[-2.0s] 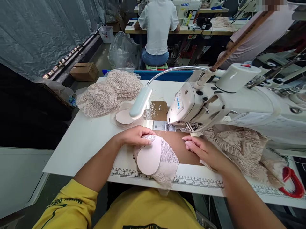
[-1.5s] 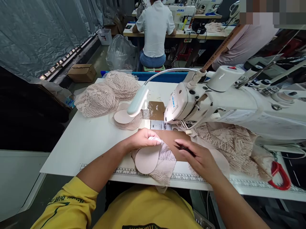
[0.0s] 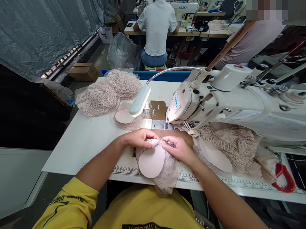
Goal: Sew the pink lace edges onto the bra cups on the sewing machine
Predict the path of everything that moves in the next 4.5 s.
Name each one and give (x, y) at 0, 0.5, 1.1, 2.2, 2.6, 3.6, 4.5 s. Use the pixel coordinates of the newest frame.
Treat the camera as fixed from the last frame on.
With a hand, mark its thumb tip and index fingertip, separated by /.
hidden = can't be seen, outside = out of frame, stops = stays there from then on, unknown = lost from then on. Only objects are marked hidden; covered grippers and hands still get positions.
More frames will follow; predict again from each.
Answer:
pink lace bra cup: (157, 165) (161, 166) (162, 168) (156, 164) (158, 168) (155, 168) (176, 172)
pink lace bra cup: (127, 116) (127, 116) (127, 116) (127, 116) (127, 116) (142, 122) (140, 150)
dark metal thread snips: (169, 143) (171, 142) (171, 141) (174, 147) (170, 144) (155, 162) (166, 138)
left hand: (157, 148)/(161, 144) (160, 144)/(158, 145) (162, 146)/(159, 149) (154, 145)/(153, 147) (160, 146)/(157, 149) (146, 122)/(145, 118) (146, 135)/(147, 131)
right hand: (162, 145)/(160, 142) (166, 144)/(163, 149) (163, 145)/(166, 149) (167, 151)/(164, 154) (170, 144)/(162, 140) (162, 160)/(154, 157) (158, 138)/(161, 143)

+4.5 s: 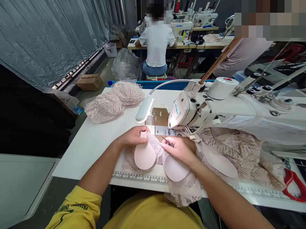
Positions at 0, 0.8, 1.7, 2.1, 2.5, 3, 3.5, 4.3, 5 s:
pink lace bra cup: (180, 174) (181, 170) (182, 175) (182, 175) (182, 175) (182, 175) (182, 175) (182, 175) (159, 172)
pink lace bra cup: (144, 155) (148, 161) (146, 161) (145, 159) (147, 158) (147, 157) (147, 159) (148, 163) (124, 171)
dark metal thread snips: (169, 143) (173, 142) (171, 148) (165, 143) (167, 136) (166, 143) (165, 143) (167, 141) (169, 148)
left hand: (150, 140)/(150, 136) (162, 145)/(161, 147) (146, 149)/(148, 145) (154, 145)/(153, 142) (159, 145)/(158, 145) (160, 142)/(159, 143) (160, 144)/(160, 145) (160, 146)/(156, 149) (122, 157)/(121, 158)
right hand: (161, 143)/(164, 148) (169, 144)/(164, 141) (163, 148)/(168, 155) (158, 144)/(159, 146) (166, 139)/(161, 136) (163, 145)/(160, 142) (162, 143)/(161, 143) (165, 142)/(163, 143) (164, 149)/(165, 157)

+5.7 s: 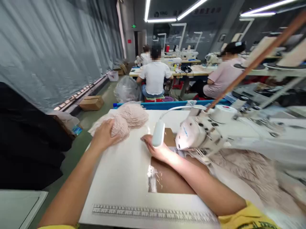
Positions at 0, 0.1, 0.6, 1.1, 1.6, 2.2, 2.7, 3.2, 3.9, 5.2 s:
pink lace bra cup: (229, 184) (229, 184) (238, 220) outside outside outside outside outside outside (198, 210)
pink lace bra cup: hidden hidden (207, 170) (208, 214) (165, 178) (165, 178) (163, 177) (117, 162) stops
dark metal thread snips: (146, 142) (157, 168) (231, 208) (220, 211) (169, 189) (197, 184) (221, 179) stops
left hand: (119, 134)/(115, 121) (119, 137)/(116, 124) (201, 201)/(199, 191) (172, 203)/(172, 199) (174, 213)/(167, 207) (178, 215)/(180, 209) (169, 203)/(167, 188) outside/(163, 192) outside/(217, 216) (194, 218)/(190, 196)
right hand: (148, 145)/(142, 143) (164, 168)/(159, 168) (233, 208)/(231, 213) outside/(217, 218) (178, 201)/(166, 193) (205, 191)/(197, 181) outside unknown

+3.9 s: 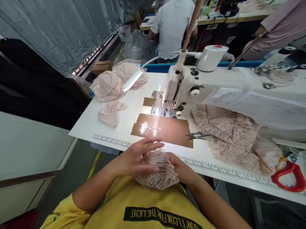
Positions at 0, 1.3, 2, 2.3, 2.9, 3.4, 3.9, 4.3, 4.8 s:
pink lace bra cup: (158, 170) (152, 141) (140, 146) (142, 147) (145, 151) (146, 150) (148, 151) (150, 150) (152, 150)
left hand: (157, 176)/(166, 145) (152, 146)/(157, 137) (142, 145)/(146, 141) (142, 146)/(145, 142) (145, 142)/(145, 145) (146, 142)/(145, 145) (149, 142)/(145, 145) (151, 143)/(147, 146) (156, 142)/(151, 146)
right hand: (156, 169)/(154, 171) (157, 140)/(161, 148) (146, 140)/(146, 143) (149, 138)/(149, 141) (151, 139)/(151, 144) (149, 140)/(149, 145) (151, 140)/(151, 145) (156, 137)/(153, 142) (156, 138)/(157, 143)

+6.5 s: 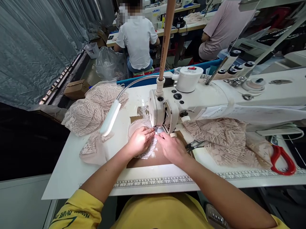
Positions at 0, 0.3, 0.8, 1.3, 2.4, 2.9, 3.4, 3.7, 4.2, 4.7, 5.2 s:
pink lace bra cup: (142, 137) (142, 135) (142, 134) (105, 148) stops
pink lace bra cup: (94, 149) (94, 149) (94, 149) (87, 154) (165, 223) (186, 201) (163, 207) (150, 210) outside (145, 220) (145, 216)
left hand: (153, 137)/(158, 133) (152, 136)/(157, 131) (150, 136)/(151, 127) (97, 167)/(98, 155) (159, 209)/(164, 193) (149, 198)/(144, 182) (130, 219)/(130, 178) (122, 202)/(126, 195) outside/(138, 196) (130, 223)/(134, 193) (123, 197)/(127, 187)
right hand: (163, 141)/(155, 136) (163, 142)/(155, 136) (161, 140)/(155, 134) (160, 142)/(155, 137) (159, 195)/(151, 182) (196, 192)/(186, 173) unknown

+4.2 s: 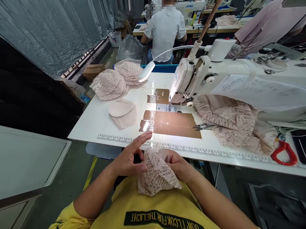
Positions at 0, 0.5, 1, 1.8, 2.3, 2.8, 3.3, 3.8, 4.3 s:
pink lace bra cup: (156, 170) (155, 157) (154, 157) (152, 151) (158, 155) (159, 141) (164, 138) (171, 136) (141, 110)
left hand: (148, 171)/(154, 138) (143, 157)/(146, 143) (137, 143)/(140, 140) (148, 155)/(152, 144) (147, 155)/(148, 135) (162, 143)/(161, 139) (166, 130)/(158, 135) (172, 129)/(165, 135) (139, 97)/(138, 102)
right hand: (163, 166)/(153, 162) (168, 146)/(161, 136) (164, 145)/(162, 147) (162, 150)/(162, 156) (161, 153)/(162, 152) (165, 134)/(167, 138) (167, 127)/(165, 128) (174, 126)/(174, 131) (193, 118)/(189, 119)

